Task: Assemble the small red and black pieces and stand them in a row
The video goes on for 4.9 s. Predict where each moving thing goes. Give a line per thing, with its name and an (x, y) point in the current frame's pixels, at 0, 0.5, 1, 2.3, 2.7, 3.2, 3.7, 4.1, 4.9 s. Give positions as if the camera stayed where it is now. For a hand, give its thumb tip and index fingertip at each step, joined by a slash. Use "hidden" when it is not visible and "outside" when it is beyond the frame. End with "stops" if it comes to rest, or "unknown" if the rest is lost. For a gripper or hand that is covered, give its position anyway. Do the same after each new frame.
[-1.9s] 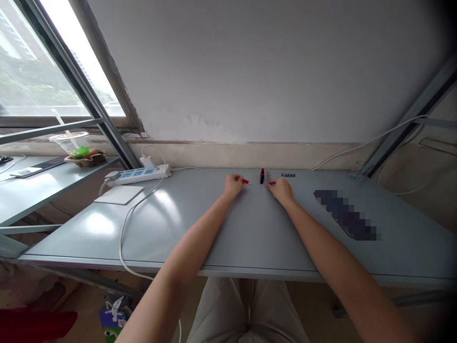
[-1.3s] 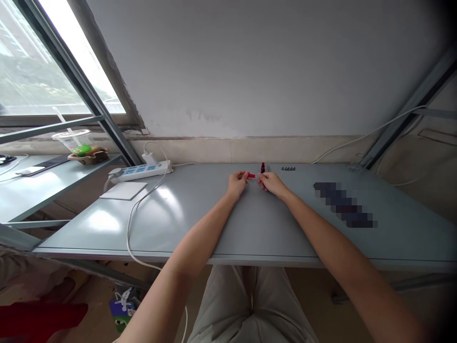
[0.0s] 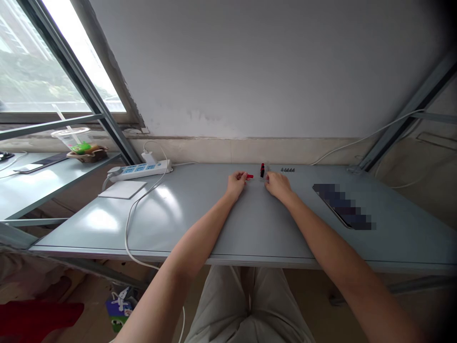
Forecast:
small red piece: (250, 176) (254, 178) (260, 176) (259, 180) (259, 178) (261, 179) (264, 180) (263, 181) (245, 170)
left hand: (247, 174)/(249, 176) (256, 180)/(256, 179) (262, 181)/(261, 181) (255, 180)/(256, 180) (255, 178)/(254, 178) (256, 178)/(256, 179) (260, 180)/(259, 180) (260, 181)/(259, 181) (247, 173)/(246, 174)
right hand: (267, 182)/(265, 181) (266, 182)/(267, 183) (266, 182)/(268, 182) (266, 181)/(268, 181) (274, 181)/(273, 180) (277, 180)/(275, 179) (271, 181)/(269, 179) (269, 181)/(267, 179) (263, 183)/(263, 181)

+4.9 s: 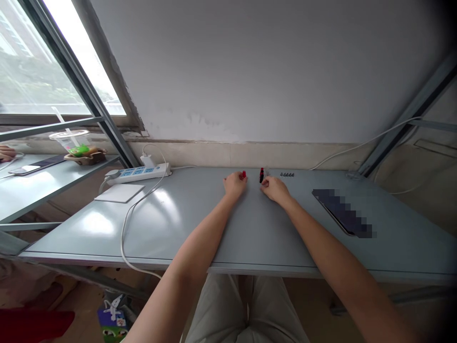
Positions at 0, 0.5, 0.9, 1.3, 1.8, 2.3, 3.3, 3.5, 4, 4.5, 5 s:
small red piece: (244, 174) (234, 175) stops
left hand: (247, 178)/(246, 179) (235, 180)/(234, 181) (236, 179)/(234, 180) (238, 176)/(231, 171) (260, 185)/(265, 173) (254, 181)/(256, 179) (252, 182)/(252, 182) (253, 182)/(252, 182) (254, 183)/(253, 183) (256, 184)/(254, 184) (252, 180)/(252, 181)

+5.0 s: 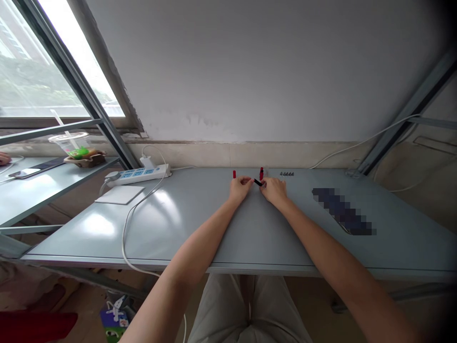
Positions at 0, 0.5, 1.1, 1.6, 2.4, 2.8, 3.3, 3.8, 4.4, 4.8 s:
small black piece: (258, 182) (246, 175) (239, 174) stops
small red piece: (261, 176) (261, 176) (261, 176) (261, 176) (259, 176) (254, 181) (251, 183) stops
left hand: (252, 180)/(252, 181) (227, 172)/(230, 175) (228, 173)/(231, 176) (240, 173)/(242, 175) (257, 181)/(261, 179) (250, 181)/(251, 181) (247, 183)/(247, 183) stops
right hand: (262, 187)/(261, 185) (245, 182)/(245, 180) (239, 181)/(240, 180) (254, 185)/(254, 184) (266, 187)/(264, 183) (265, 186)/(264, 182) (264, 187)/(264, 182) (268, 184)/(265, 183) (259, 186)/(254, 181) (262, 187)/(260, 182)

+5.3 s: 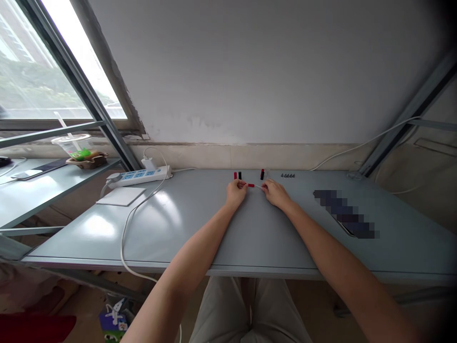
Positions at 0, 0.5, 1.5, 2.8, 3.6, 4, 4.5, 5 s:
small red piece: (251, 185) (253, 184) (254, 185) (245, 176) stops
left hand: (247, 185)/(247, 186) (249, 184)/(248, 184) (253, 185)/(252, 184) (260, 189)/(262, 178) (260, 181)/(263, 178) (254, 184)/(255, 183) (252, 185)/(251, 185) (252, 185)/(251, 185)
right hand: (263, 188)/(261, 189) (263, 187)/(261, 187) (257, 188)/(254, 187) (268, 185)/(266, 185) (265, 186)/(263, 181) (265, 185)/(263, 182) (270, 179)/(269, 179) (272, 177)/(270, 179)

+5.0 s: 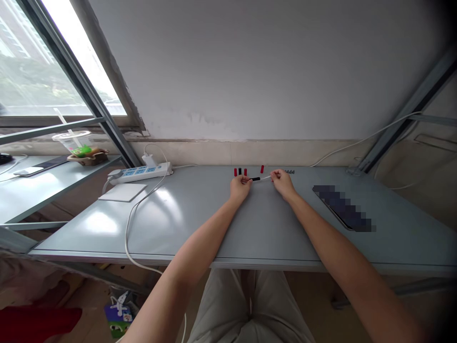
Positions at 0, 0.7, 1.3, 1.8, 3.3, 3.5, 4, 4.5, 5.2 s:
small red piece: (262, 169) (262, 169) (262, 169) (262, 169) (262, 169) (262, 169) (262, 169) (265, 176) (258, 183)
right hand: (271, 173)/(270, 175) (264, 173)/(266, 177) (261, 178)/(262, 179) (259, 187)/(257, 185) (269, 177)/(271, 176) (264, 176)/(269, 174) (262, 173)/(264, 172) (265, 182)/(266, 181) (260, 186)/(258, 185)

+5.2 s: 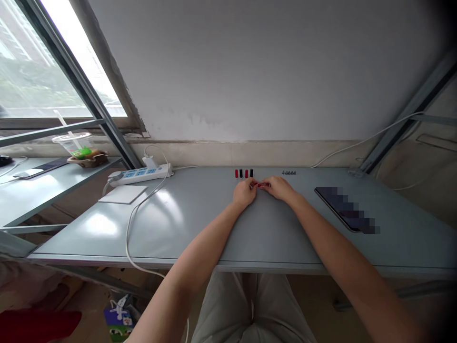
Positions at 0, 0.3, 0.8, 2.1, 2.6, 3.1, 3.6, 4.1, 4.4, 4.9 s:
small red piece: (259, 185) (258, 179) (260, 182) (261, 183) (261, 173) stops
left hand: (256, 186)/(259, 185) (255, 181)/(255, 179) (257, 182)/(257, 181) (259, 184)/(256, 185) (251, 179)/(251, 180) (254, 183)/(256, 186) (259, 192)/(258, 196) stops

